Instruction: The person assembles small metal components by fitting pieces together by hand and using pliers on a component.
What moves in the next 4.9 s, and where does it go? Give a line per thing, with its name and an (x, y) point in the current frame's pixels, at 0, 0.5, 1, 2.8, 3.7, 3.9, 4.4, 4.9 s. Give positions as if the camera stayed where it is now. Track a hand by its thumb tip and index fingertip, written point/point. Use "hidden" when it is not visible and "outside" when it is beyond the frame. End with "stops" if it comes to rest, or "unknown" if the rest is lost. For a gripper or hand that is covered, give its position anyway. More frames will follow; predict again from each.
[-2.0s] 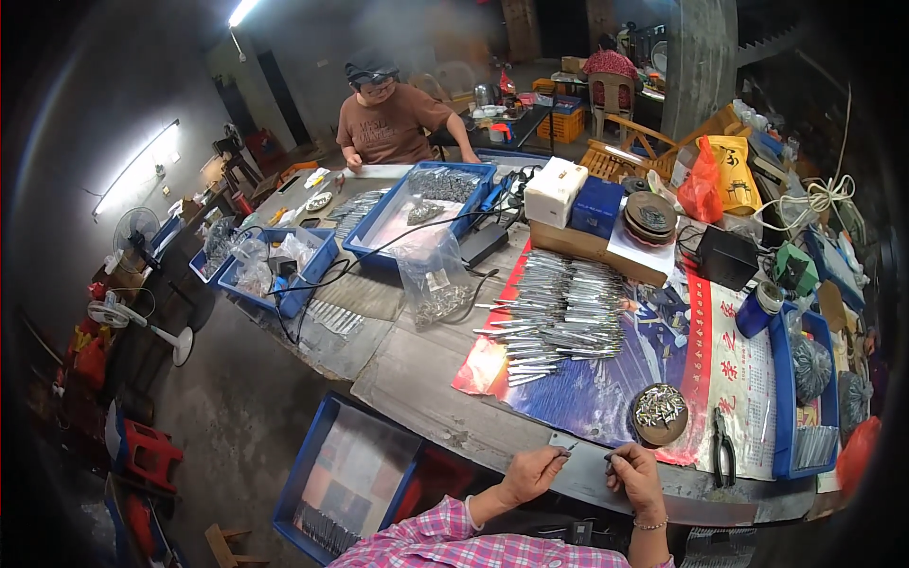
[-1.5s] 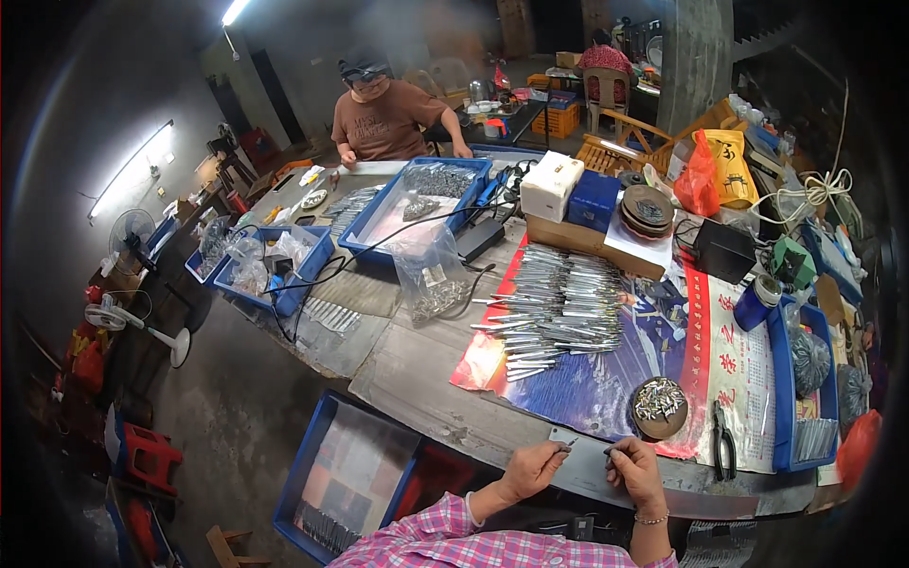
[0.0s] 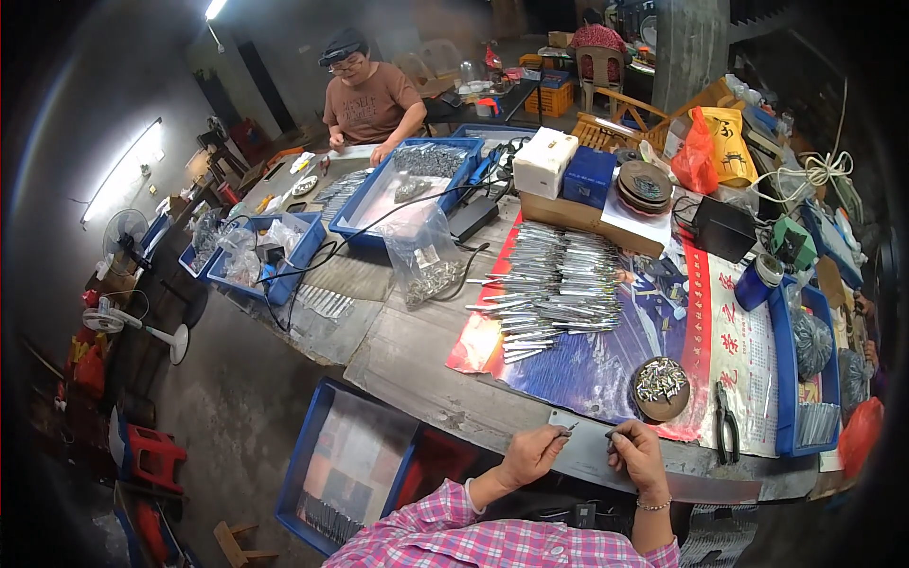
slim silver metal component: (565, 433) (566, 434) (566, 434) (556, 433) (543, 436) stops
left hand: (564, 440)/(563, 432) (565, 441)/(564, 433) (565, 440)/(564, 433) (554, 437)/(557, 433) (541, 438)/(544, 436) (544, 439)/(548, 436) stops
right hand: (616, 436)/(613, 437) (617, 436)/(613, 437) (614, 438)/(611, 439) (596, 444)/(594, 441) stops

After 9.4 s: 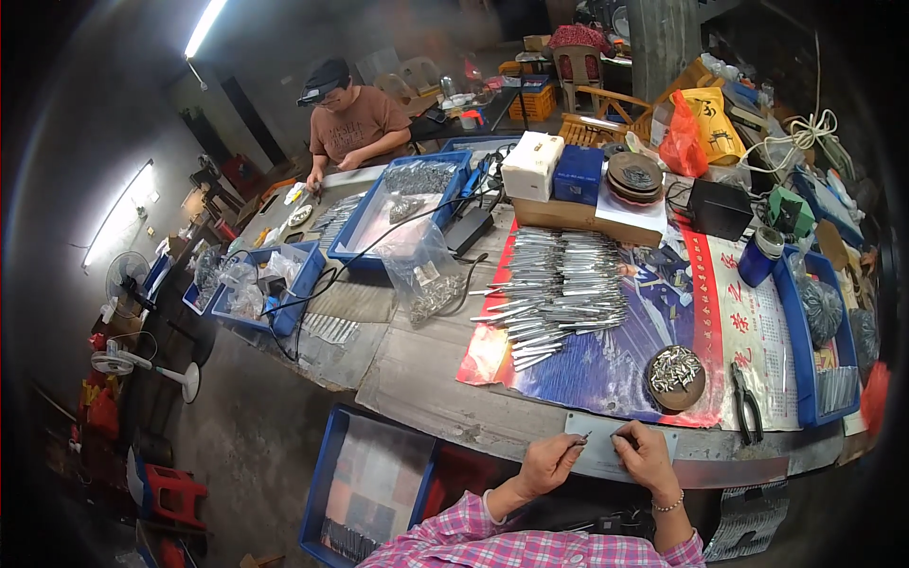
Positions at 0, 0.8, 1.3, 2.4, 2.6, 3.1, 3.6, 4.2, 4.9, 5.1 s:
slim silver metal component: (579, 442) (579, 440) (580, 440) (587, 444) (589, 451) (565, 438) (566, 419) (569, 414) (566, 419) (563, 422)
left hand: (580, 447)/(581, 439) (578, 446)/(580, 438) (579, 446)/(582, 438) (585, 449)/(587, 441) (586, 456)/(588, 448) (563, 441)/(571, 442) (568, 424)/(576, 428) (571, 418)/(580, 424) (564, 422)/(572, 426) (562, 429)/(568, 433)
right hand: (616, 440)/(619, 439) (617, 441)/(619, 440) (617, 440)/(620, 438) (624, 437)/(628, 438) (624, 442)/(629, 443) (612, 432)/(617, 426) (639, 413)/(634, 415) (634, 415)/(631, 413) (623, 425)/(622, 425) (613, 435)/(616, 431)

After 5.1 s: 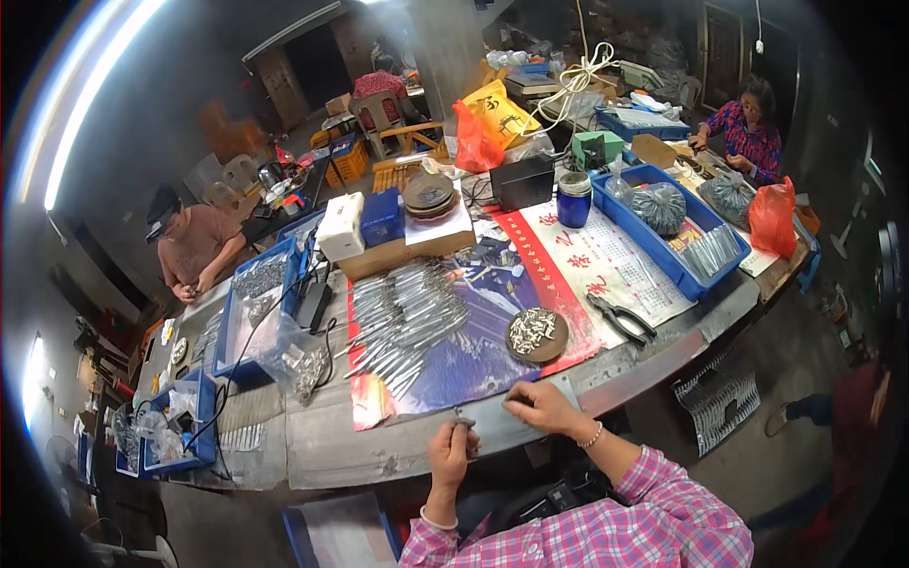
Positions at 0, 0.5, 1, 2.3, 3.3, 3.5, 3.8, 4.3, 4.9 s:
slim silver metal component: (460, 420) (458, 435) (467, 422) (496, 466) (502, 452) (501, 449) (506, 455) (506, 451) (510, 466)
left hand: (462, 426)/(471, 427) (458, 437)/(467, 438) (463, 426)/(473, 427) (498, 468)/(508, 474) (502, 452)/(511, 462) (500, 448)/(510, 458) (505, 458)/(515, 466) (507, 453)/(519, 461) (509, 468)/(523, 474)
right hand: (509, 407)/(511, 403) (505, 431)/(505, 426) (511, 423)/(510, 419) (666, 567)/outside (653, 538)/(651, 546) (664, 524)/(655, 535) (669, 522)/(669, 531) (651, 533)/(650, 537) (652, 542)/(652, 548)

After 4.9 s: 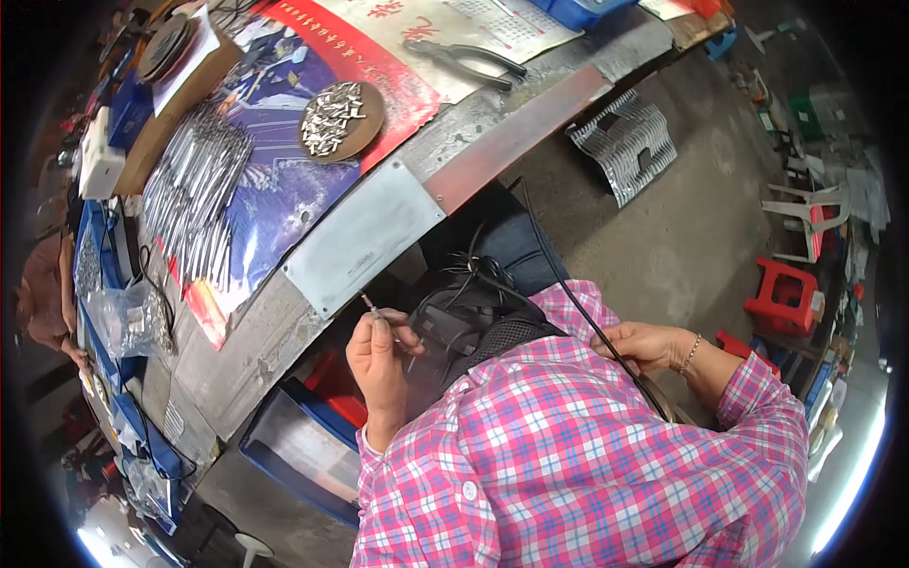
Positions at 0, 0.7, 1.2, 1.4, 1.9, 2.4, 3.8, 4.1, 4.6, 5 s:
slim silver metal component: (376, 315) (393, 330) (421, 311) (419, 309) (435, 290) (412, 284) (397, 310) (400, 311) (377, 289) (362, 291)
left hand: (376, 321)/(399, 317) (394, 339)/(416, 336) (421, 328)/(440, 325) (418, 324)/(443, 323) (435, 292)/(449, 300) (413, 293)/(442, 301) (389, 301)/(424, 305) (393, 306)/(423, 308) (383, 290)/(385, 294) (377, 300)/(392, 297)
right hand: (600, 350)/(602, 357) (547, 258)/(546, 265) (487, 247)/(476, 241) (421, 288)/(407, 291) (416, 271)/(435, 268) (402, 269)/(404, 266) (378, 282)/(380, 280) (382, 288)/(383, 286) (364, 283)/(379, 278) (361, 272)/(359, 274)

